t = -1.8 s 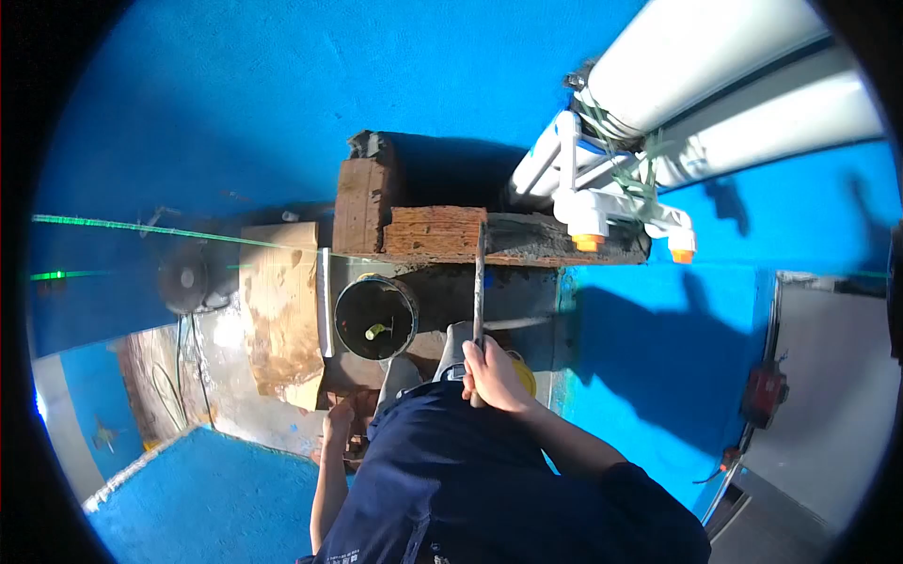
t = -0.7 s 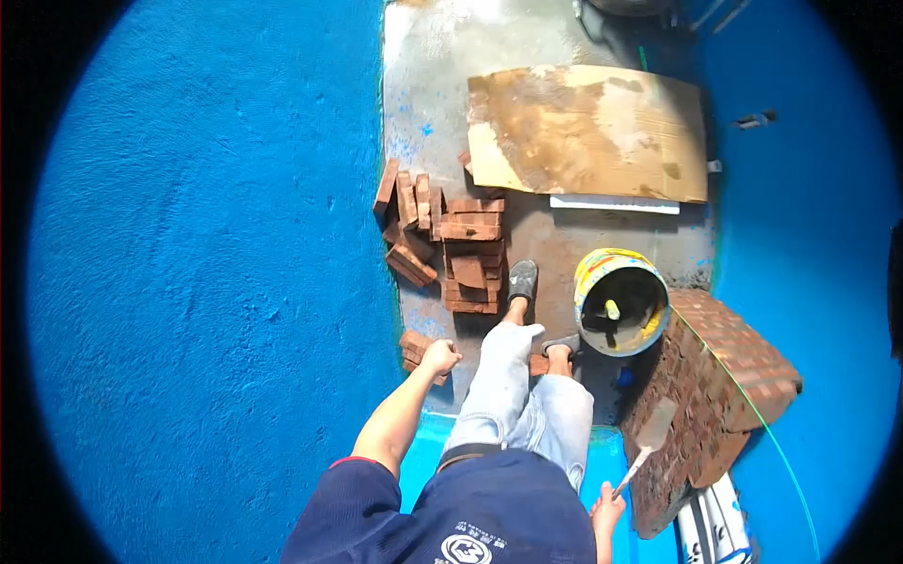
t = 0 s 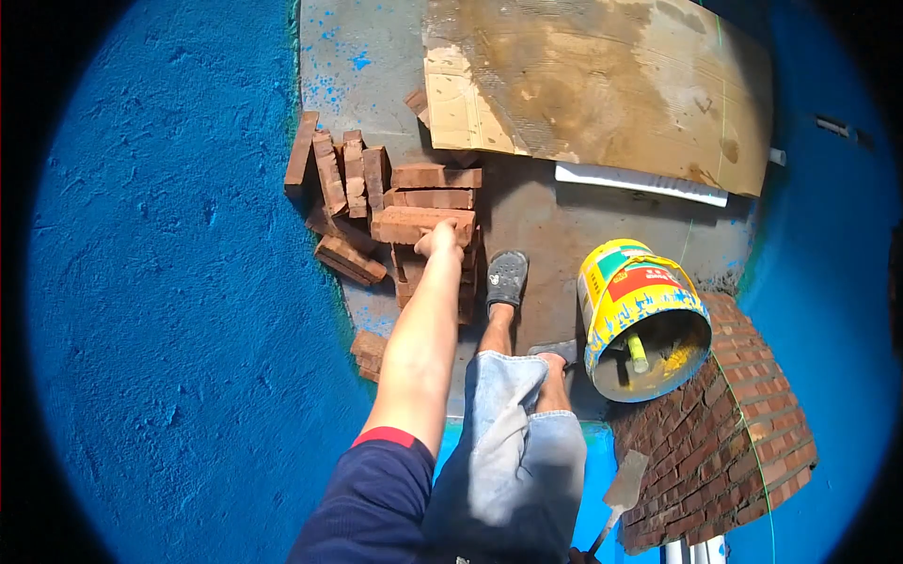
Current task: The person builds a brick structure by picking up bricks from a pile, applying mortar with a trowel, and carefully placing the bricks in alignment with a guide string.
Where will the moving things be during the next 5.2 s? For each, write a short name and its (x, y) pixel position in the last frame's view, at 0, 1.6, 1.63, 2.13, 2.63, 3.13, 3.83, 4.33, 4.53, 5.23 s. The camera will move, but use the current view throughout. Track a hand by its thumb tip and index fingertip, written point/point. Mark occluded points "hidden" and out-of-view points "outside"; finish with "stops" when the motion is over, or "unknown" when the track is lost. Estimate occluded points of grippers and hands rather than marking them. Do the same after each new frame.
metal brick trowel: (617, 512) outside outside outside outside outside outside outside (664, 553) (667, 556)
red clay brick: (423, 226) outside outside outside outside (675, 552) stops
left hand: (447, 222)/(434, 234) outside outside outside (662, 550)/(686, 550) (667, 535)/(692, 537) (680, 528)/(697, 533) (683, 522)/(700, 528) (682, 520)/(699, 527) (698, 520)/(706, 526)
right hand: (574, 551)/outside outside outside outside outside outside outside outside (639, 555)/(644, 557) (641, 560)/(646, 559)

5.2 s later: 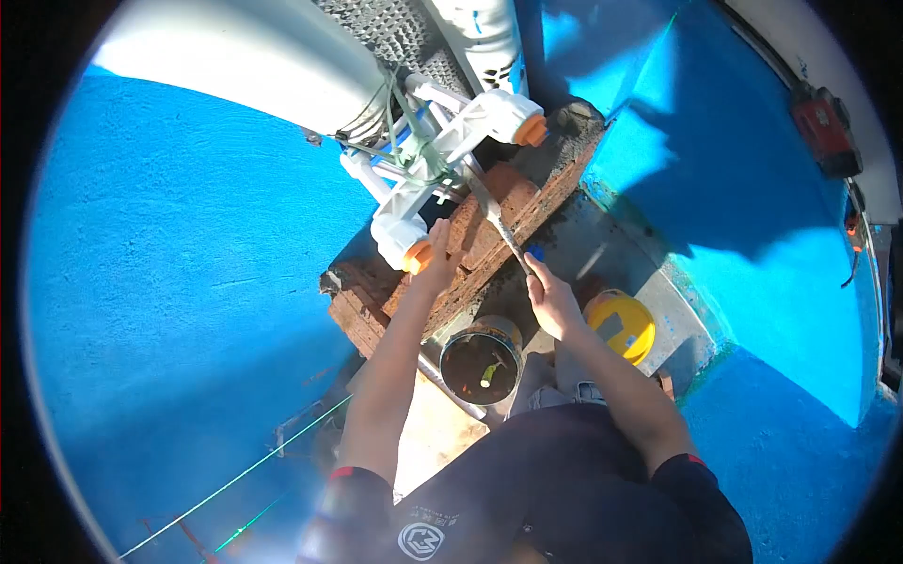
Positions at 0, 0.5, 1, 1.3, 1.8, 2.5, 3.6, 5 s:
metal brick trowel: (499, 226) (490, 239) (559, 255) (525, 270) (504, 301) (574, 265) (536, 306) (593, 294)
left hand: (457, 252)/(445, 220) (461, 255)/(447, 222) (458, 255)/(444, 220) (462, 284)/(438, 256) (475, 438)/(458, 426) (463, 435)/(465, 433) (416, 547)/(408, 557) (255, 502)/(268, 516)
right hand: (529, 280)/(528, 256) (527, 288)/(522, 264) (564, 316)/(565, 323) (537, 325)/(540, 333) (520, 351)/(523, 347) (581, 343)/(575, 360) (577, 299)/(585, 286) (627, 317)/(640, 315)

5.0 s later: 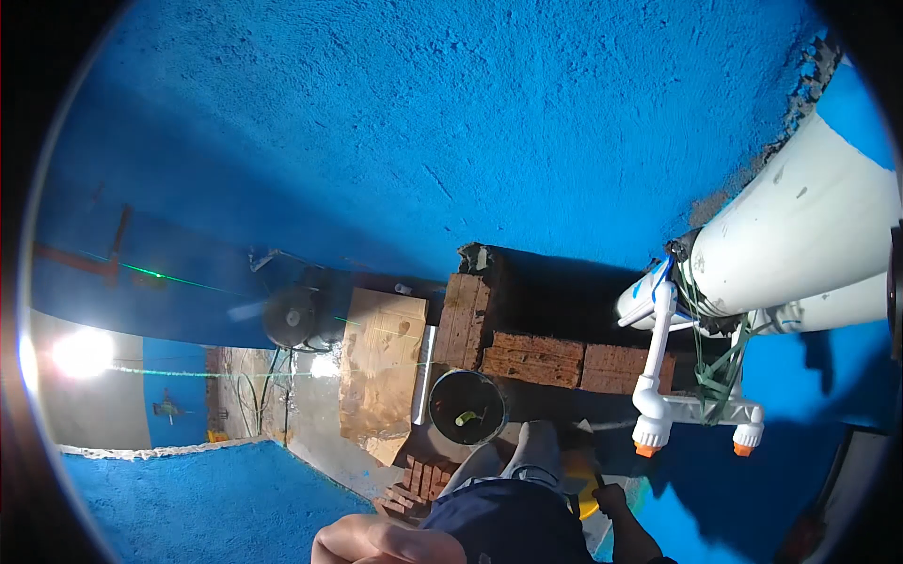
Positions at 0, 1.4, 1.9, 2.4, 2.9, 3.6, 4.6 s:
metal brick trowel: (593, 458) hidden (547, 444) (479, 474) (502, 461) (537, 454) (552, 456)
left hand: outside (427, 485)/(429, 496) (463, 545)/(467, 545) (456, 533)/(462, 538) (421, 518)/(418, 518) (399, 474)/(393, 475) (390, 482)/(393, 481)
right hand: (593, 494)/(600, 501) (604, 488)/(613, 493) (576, 468)/(585, 469) (506, 504)/(507, 507) (509, 496)/(518, 500) (530, 494)/(544, 497) (557, 506)/(578, 497)

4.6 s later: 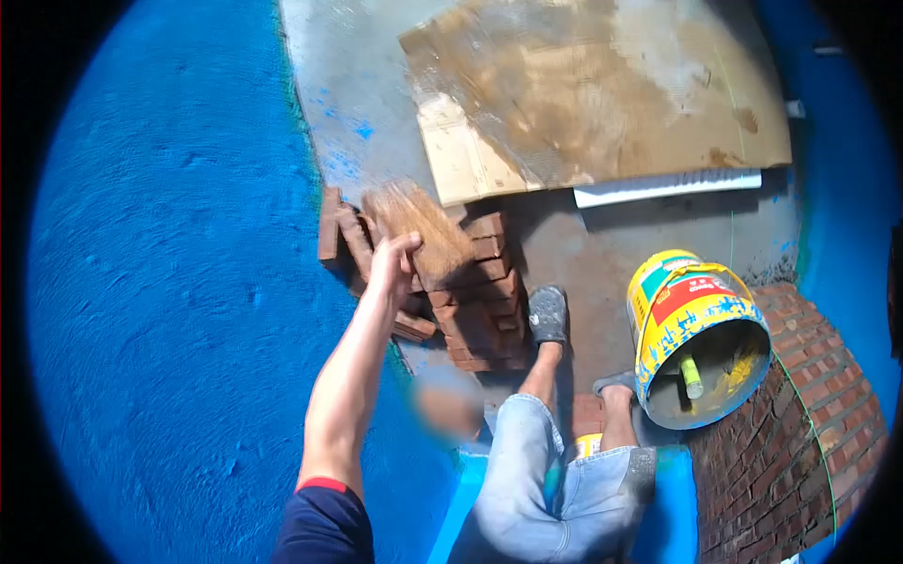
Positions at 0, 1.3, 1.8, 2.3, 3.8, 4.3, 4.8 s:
metal brick trowel: (638, 477) (656, 544) (589, 543) (555, 536) outside outside outside
brownish clay brick: (420, 234) hidden outside outside (724, 553) stops
left hand: (416, 240)/(418, 231) outside outside outside outside/(732, 563) (718, 563)/(732, 563) unknown
right hand: (605, 559)/(615, 557) outside/(607, 554) (559, 551)/(543, 547) (537, 548)/(521, 540) outside outside outside

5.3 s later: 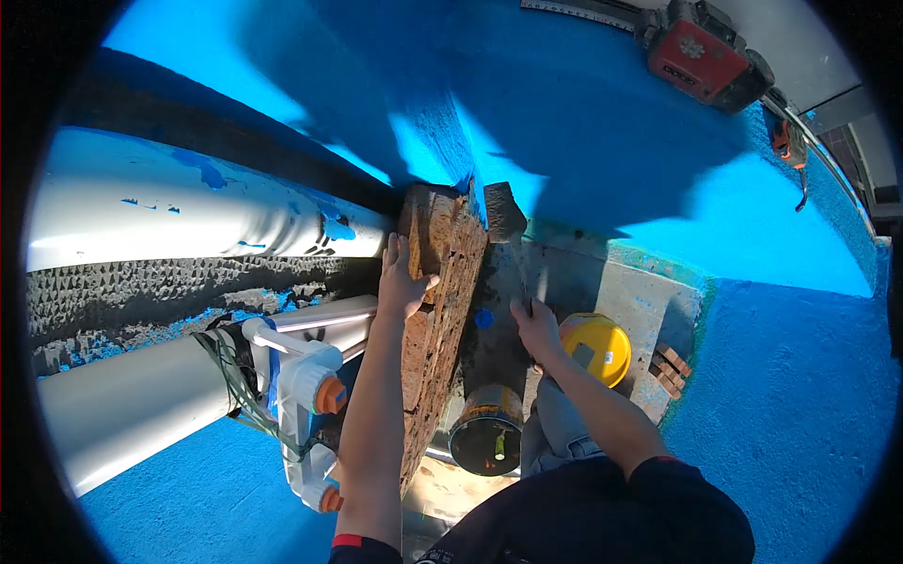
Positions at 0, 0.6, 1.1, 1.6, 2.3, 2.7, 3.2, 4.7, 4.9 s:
metal brick trowel: (515, 247) (492, 241) (491, 317) (552, 276) (516, 269) (492, 250) (515, 226) (436, 207) (394, 188)
left hand: (435, 276)/(402, 233) (435, 278)/(401, 237) (439, 272)/(408, 234) (514, 493)/(506, 488) (549, 507)/(552, 508) (534, 504)/(536, 502) (539, 505)/(539, 499) (537, 501)/(538, 502) (526, 503)/(524, 503)
right hand: (511, 303)/(518, 317) (515, 302)/(529, 307) (524, 364)/(540, 363) (573, 338)/(585, 350) (555, 326)/(567, 333) (538, 300)/(558, 300) (558, 264)/(582, 268) (472, 183)/(457, 189) (445, 178)/(433, 176)

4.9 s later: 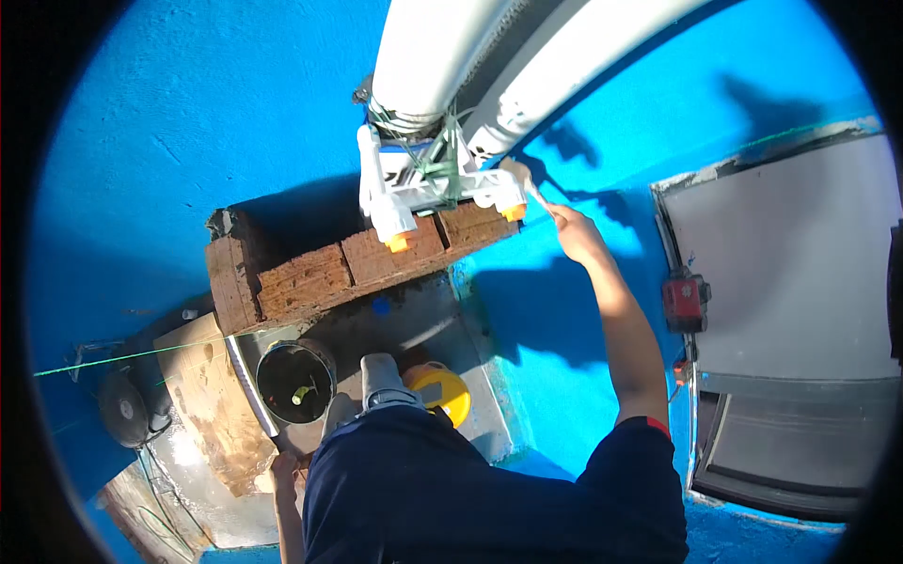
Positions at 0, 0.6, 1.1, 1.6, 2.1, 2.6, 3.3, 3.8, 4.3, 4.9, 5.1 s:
metal brick trowel: (532, 190) (529, 227) (513, 239) (481, 223) (459, 219) (462, 216) (495, 241) (486, 234) (479, 225) (481, 226) (487, 235)
left hand: (292, 457)/(289, 455) (292, 459)/(292, 458) (287, 456)/(285, 451) (286, 451)/(287, 450) (293, 457)/(294, 455) (294, 458)/(294, 455) (308, 477)/(306, 473) (273, 477)/(273, 474) (289, 470)/(290, 467) (292, 467)/(290, 463) (296, 465)/(296, 460)
right hand: (557, 218)/(548, 210) (553, 246)/(545, 238) (543, 269)/(537, 259) (508, 248)/(500, 235) (504, 229)/(485, 221) (499, 227)/(481, 219) (515, 282)/(513, 264) (485, 277)/(494, 259) (481, 262)/(487, 246) (479, 263)/(482, 249) (483, 270)/(485, 257)

